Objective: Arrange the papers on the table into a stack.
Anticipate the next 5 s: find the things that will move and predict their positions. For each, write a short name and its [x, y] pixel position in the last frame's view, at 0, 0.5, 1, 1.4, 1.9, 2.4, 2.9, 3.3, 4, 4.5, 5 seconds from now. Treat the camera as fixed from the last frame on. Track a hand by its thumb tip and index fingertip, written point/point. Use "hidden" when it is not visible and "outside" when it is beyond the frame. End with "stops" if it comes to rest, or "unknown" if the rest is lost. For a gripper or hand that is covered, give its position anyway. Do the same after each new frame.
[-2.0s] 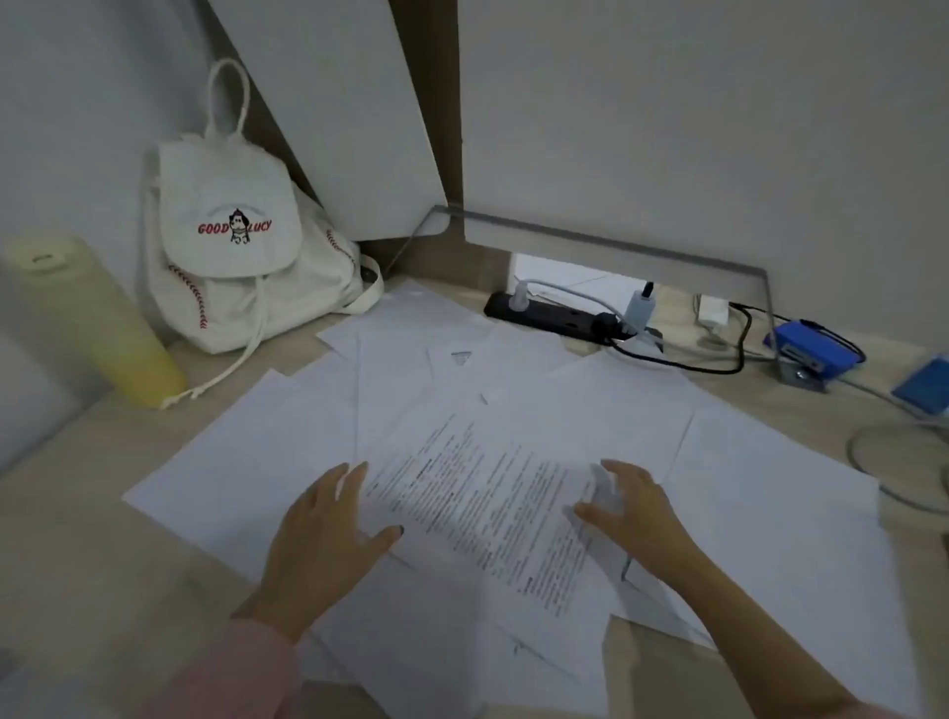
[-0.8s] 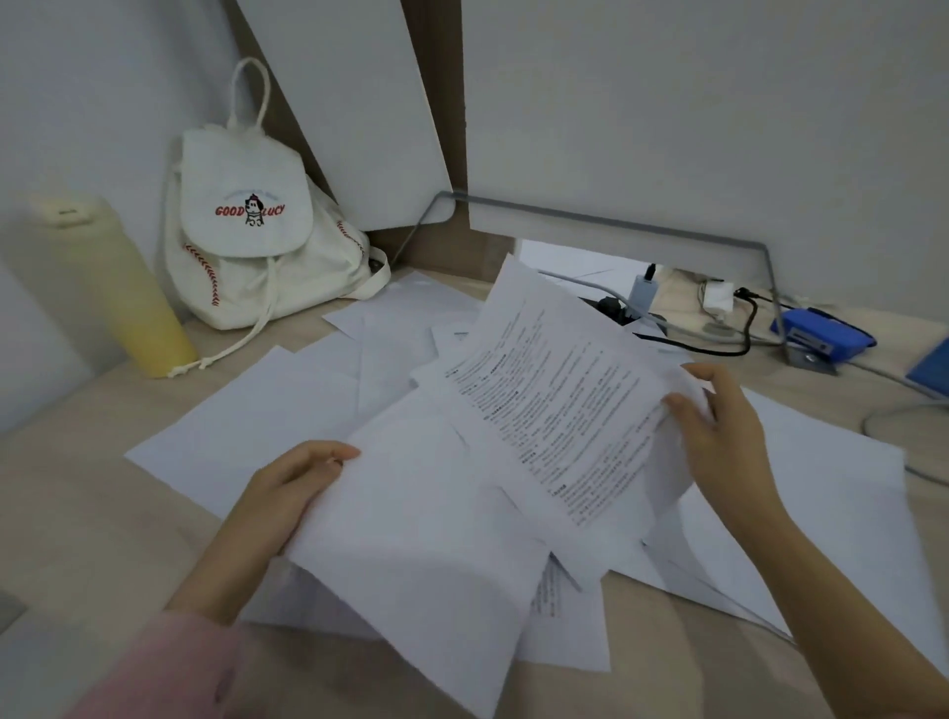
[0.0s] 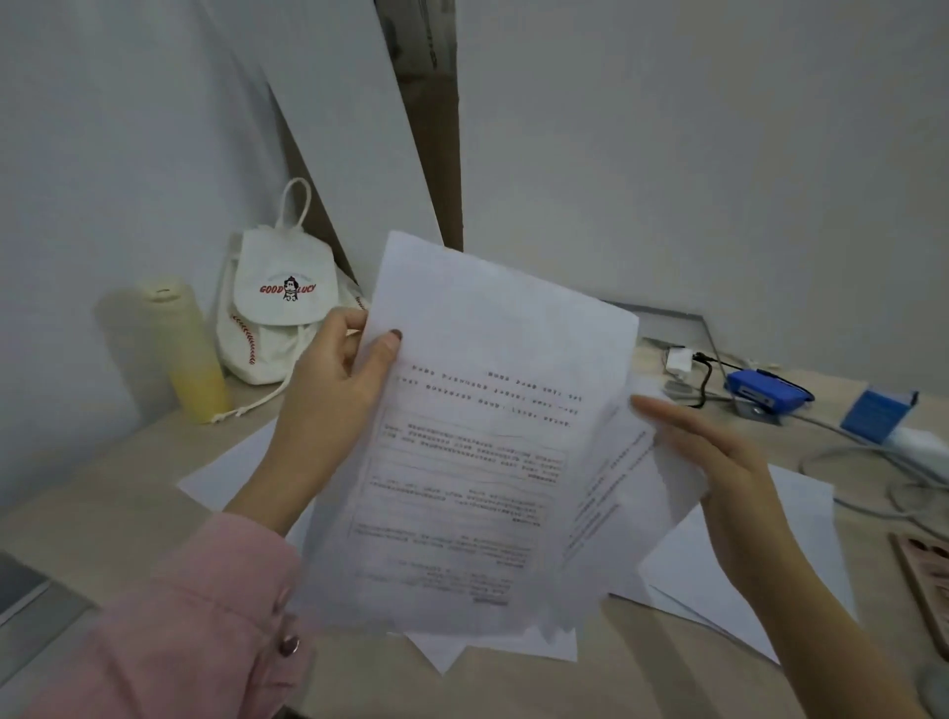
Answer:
white sheet with dense text: [626, 489] [588, 489] [518, 578] [545, 581] [644, 521] [635, 425] [612, 414] [527, 478] [539, 511] hidden hidden
white sheet with boxed text: [474, 445] [440, 475] [441, 496] [481, 514] [499, 511] [497, 486] [502, 478] [451, 410] hidden hidden hidden
white sheet with dense text: [756, 556] [756, 556] [756, 556] [756, 556] [756, 556] [756, 556] [756, 556] [756, 556] [726, 510] [583, 464] [544, 565]
left hand: [398, 325]/[395, 328] [330, 458]/[344, 454] [468, 548]/[485, 583] [467, 469]/[451, 424] [474, 463]/[467, 465] [439, 471]/[443, 467] [449, 460]/[463, 459] [474, 443]/[476, 447] [478, 487]/[485, 466] [521, 493]/[514, 476] [514, 528]/[525, 510]
right hand: [661, 423]/[631, 407] [615, 474]/[604, 479] [572, 525]/[564, 505] [598, 494]/[574, 474] [633, 487]/[607, 477] [725, 460]/[707, 443] [683, 467]/[671, 450] [618, 501]/[604, 487] [699, 509]/[682, 497] [721, 476]/[698, 450] [645, 531]/[619, 517]

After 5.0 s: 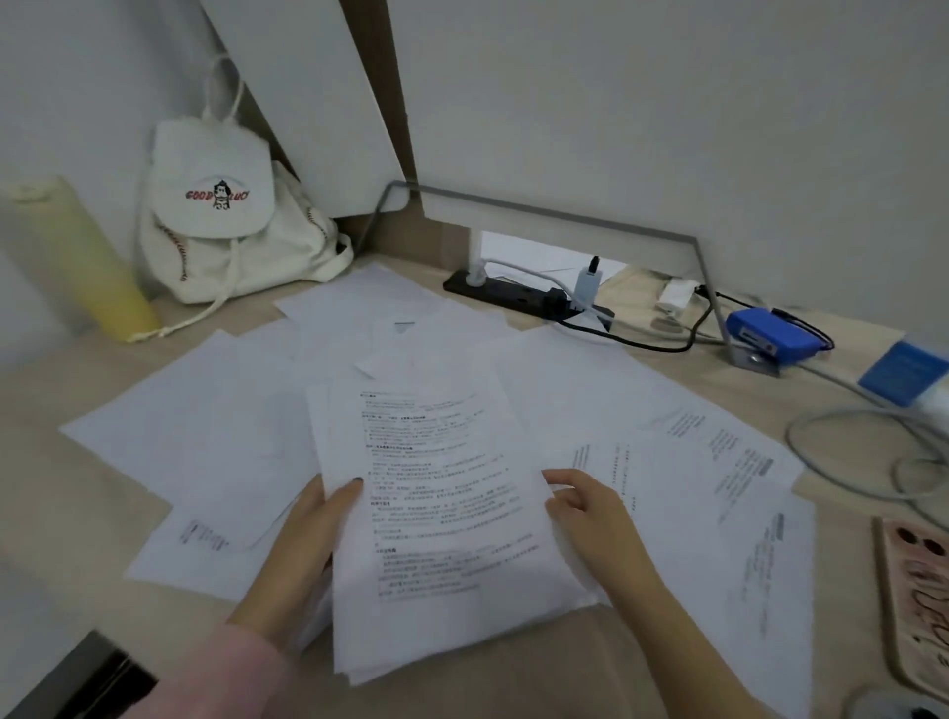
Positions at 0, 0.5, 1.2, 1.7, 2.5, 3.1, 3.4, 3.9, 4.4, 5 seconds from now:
white sheet with dense text: [445, 519] [371, 490] [324, 492] [272, 504] hidden hidden hidden hidden hidden hidden
white sheet with dense text: [578, 393] [578, 393] [493, 394] [432, 389] [353, 509] [365, 502] [359, 487] [352, 488] [291, 499] hidden
white sheet with dense text: hidden hidden [347, 322] [347, 322] [347, 322] [347, 322] [385, 345] [320, 277] [219, 410] [274, 491]
left hand: [384, 484]/[405, 465] [289, 461]/[294, 437] [232, 470]/[236, 454] [235, 471]/[237, 454] [245, 468]/[255, 454] [267, 476]/[277, 465] [255, 474]/[263, 459] [254, 473]/[261, 456] [252, 472]/[265, 459] [263, 479]/[261, 455]
right hand: [555, 495]/[531, 477] [493, 461]/[520, 413] [502, 404]/[512, 437] [456, 289]/[434, 282] [409, 373]/[406, 369] [501, 457]/[517, 417] [543, 425]/[535, 418] [559, 324]/[533, 313] [499, 452]/[483, 446] [455, 498]/[471, 463]

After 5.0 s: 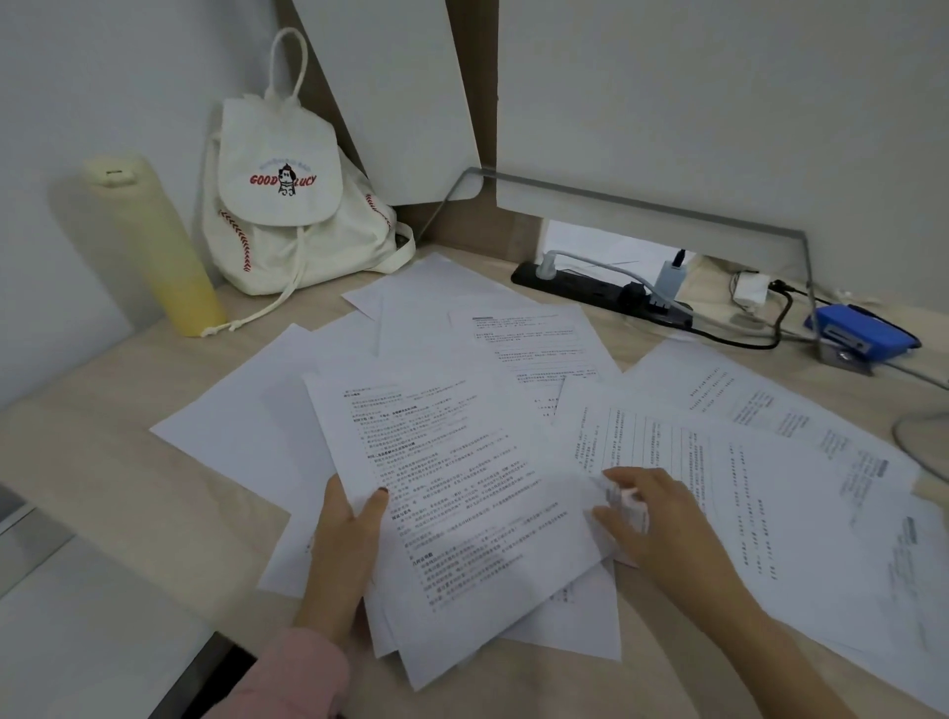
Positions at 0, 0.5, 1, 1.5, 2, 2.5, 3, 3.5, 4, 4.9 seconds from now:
white sheet with dense text: [452, 504] [448, 489] [457, 523] hidden hidden hidden hidden hidden hidden hidden
white sheet with boxed text: [704, 497] [706, 500] [696, 479] [518, 555] [547, 549] [597, 548] [616, 566] [596, 586] [558, 611] [446, 474]
bunch of white printed sheets: [771, 422] [771, 422] [771, 422] [771, 422] [771, 422] [815, 458] [852, 520] [858, 498] [587, 392] [555, 558]
left hand: [385, 484]/[374, 458] [373, 482]/[362, 452] [380, 490]/[374, 454] [453, 468]/[452, 462] [465, 505]/[467, 468] [484, 508]/[486, 465] [484, 508]/[489, 466] [464, 509]/[469, 471] [430, 510]/[460, 492] [481, 523]/[481, 505]
right hand: [593, 503]/[598, 466] [677, 554]/[663, 502] [711, 419]/[710, 466] [485, 465]/[470, 470] [730, 510]/[757, 480] [816, 528]/[810, 526] [767, 629]/[806, 539] [893, 594]/[881, 537] [736, 523]/[696, 489] [681, 512]/[657, 493]

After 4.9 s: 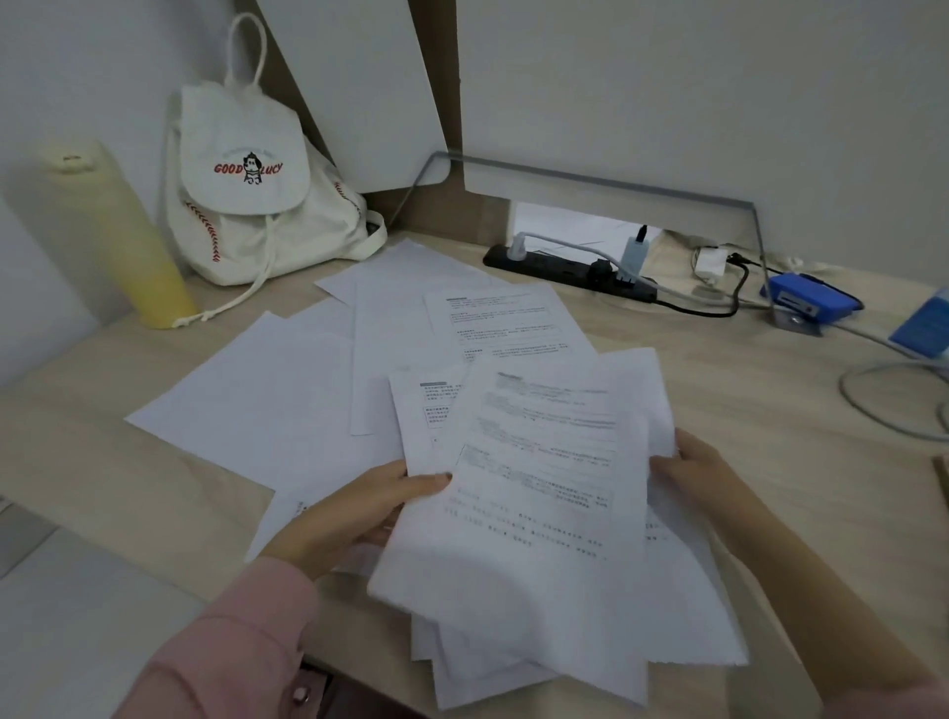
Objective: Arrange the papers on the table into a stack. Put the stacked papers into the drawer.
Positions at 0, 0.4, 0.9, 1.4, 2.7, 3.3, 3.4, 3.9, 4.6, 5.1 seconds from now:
bunch of white printed sheets: [534, 511] [533, 527] [587, 319] [606, 365] [733, 491] stops
white sheet with boxed text: [389, 341] [389, 341] [389, 341] [389, 341] [389, 341] [389, 341] [397, 333] [323, 275] [359, 408] [355, 404]
white sheet with boxed text: [504, 326] [504, 326] [504, 326] [504, 326] [504, 326] [504, 326] [504, 326] [519, 337] [541, 322] [497, 344]
left hand: [462, 483]/[462, 469] [455, 459]/[461, 429] [481, 301]/[480, 270] [516, 380]/[511, 332] [603, 475]/[602, 437] [378, 390]/[346, 379] [388, 387]/[366, 377] [254, 287]/[267, 304] [443, 515]/[470, 482] [327, 472]/[337, 478]
right hand: [650, 465]/[627, 449] [616, 428]/[626, 409] [727, 347]/[716, 302] [696, 414]/[685, 375] [756, 532]/[762, 487] [472, 451]/[499, 392] [486, 472]/[503, 434] [556, 372]/[538, 374] [600, 373]/[586, 366] [567, 369]/[547, 356]

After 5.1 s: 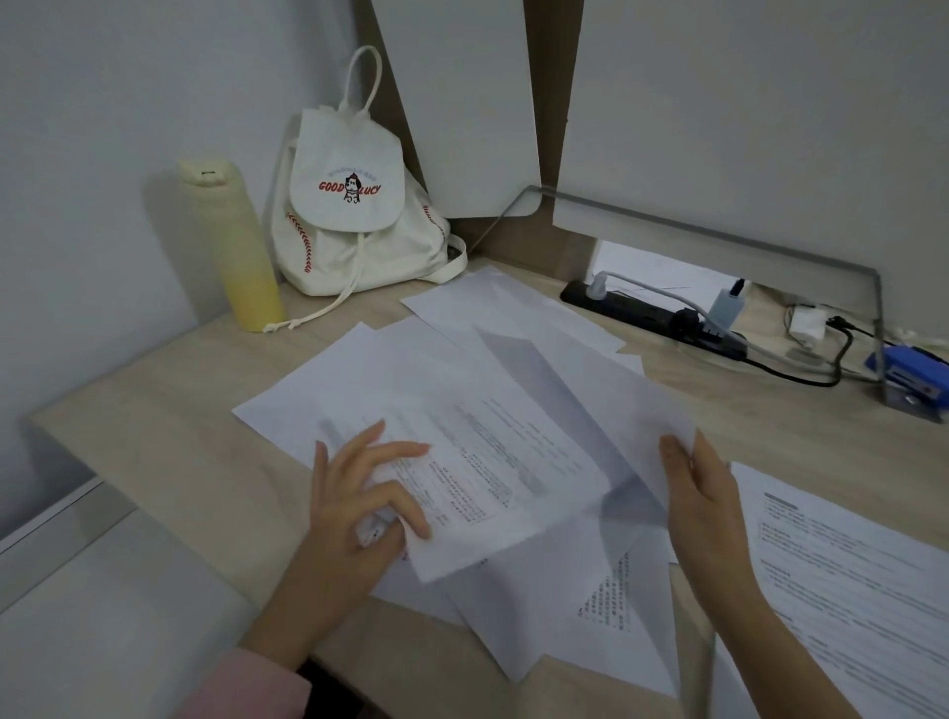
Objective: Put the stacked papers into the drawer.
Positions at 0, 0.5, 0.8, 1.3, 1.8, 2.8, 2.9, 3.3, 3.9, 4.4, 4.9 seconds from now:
white sheet with boxed text: [474, 460] [396, 504] [380, 500] hidden hidden hidden hidden hidden hidden hidden hidden
white sheet with boxed text: [601, 400] [490, 439] [456, 442] [379, 496] [347, 503] [361, 510] [365, 508] [355, 552] hidden hidden hidden
white sheet with dense text: [311, 393] [311, 393] [311, 393] [311, 393] [311, 393] [444, 315] [445, 290] [407, 438] [365, 481] [394, 504] [412, 517]
white sheet with boxed text: [514, 534] [514, 534] [514, 534] [514, 534] [514, 534] [514, 534] [514, 534] [514, 534] [514, 534] [503, 437] [553, 362]
left hand: [412, 511]/[423, 518] [260, 439]/[322, 420] [352, 481]/[358, 459] [324, 483]/[327, 461] [266, 485]/[237, 459] [261, 487]/[252, 451] [272, 486]/[267, 451] [293, 497]/[291, 463] [304, 503]/[284, 457] [308, 508]/[294, 462] [321, 514]/[320, 472]
right hand: [670, 434]/[644, 415] [569, 509]/[547, 517] [553, 521]/[526, 544] [494, 596]/[453, 572] [547, 476]/[585, 443] [574, 306]/[562, 309] [583, 300]/[563, 305] [480, 523]/[454, 523] [484, 519]/[467, 526] [564, 498]/[583, 488] [690, 392]/[661, 390]

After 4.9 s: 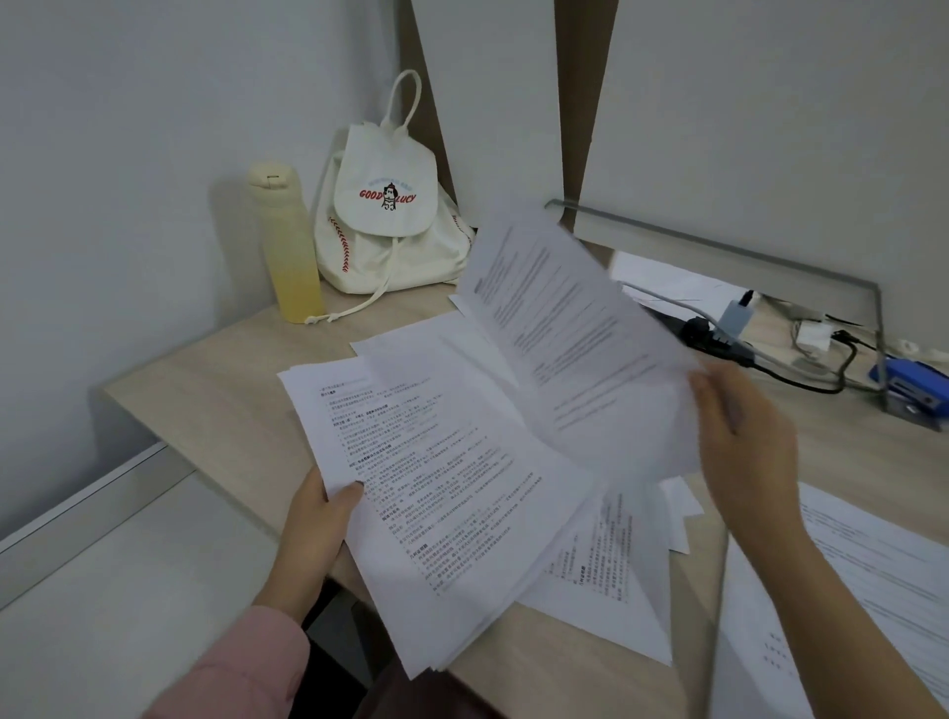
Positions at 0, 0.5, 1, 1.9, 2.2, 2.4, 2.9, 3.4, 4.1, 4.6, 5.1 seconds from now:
white sheet with dense text: [437, 497] [352, 468] hidden hidden hidden hidden hidden hidden hidden hidden hidden
white sheet with boxed text: [578, 348] [481, 481] [504, 452] [712, 439] [869, 605] [893, 653] [872, 672] [841, 574] stops
white sheet with dense text: [608, 556] [608, 556] [608, 556] [608, 556] [608, 556] [608, 556] [608, 556] [608, 556] [482, 509] [427, 481] [431, 484]
white paper sheet: [550, 337] [550, 337] [550, 337] [550, 337] [550, 337] [550, 337] [550, 337] [550, 337] [550, 337] [550, 337] [516, 340]
left hand: [365, 479]/[363, 443] [357, 439]/[385, 439] [432, 444]/[436, 404] [593, 448]/[588, 413] [749, 544]/[744, 490] [766, 590]/[782, 536] [764, 602]/[764, 551] [439, 505]/[392, 456] [346, 433]/[353, 429] [343, 435]/[334, 412] [350, 440]/[345, 419]
right hand: [701, 373]/[675, 373] [597, 460]/[583, 472] [578, 443]/[598, 404] [806, 526]/[791, 513] outside outside outside [601, 489]/[615, 451] [563, 457]/[583, 466] [537, 405]/[556, 376] [560, 347]/[543, 342]

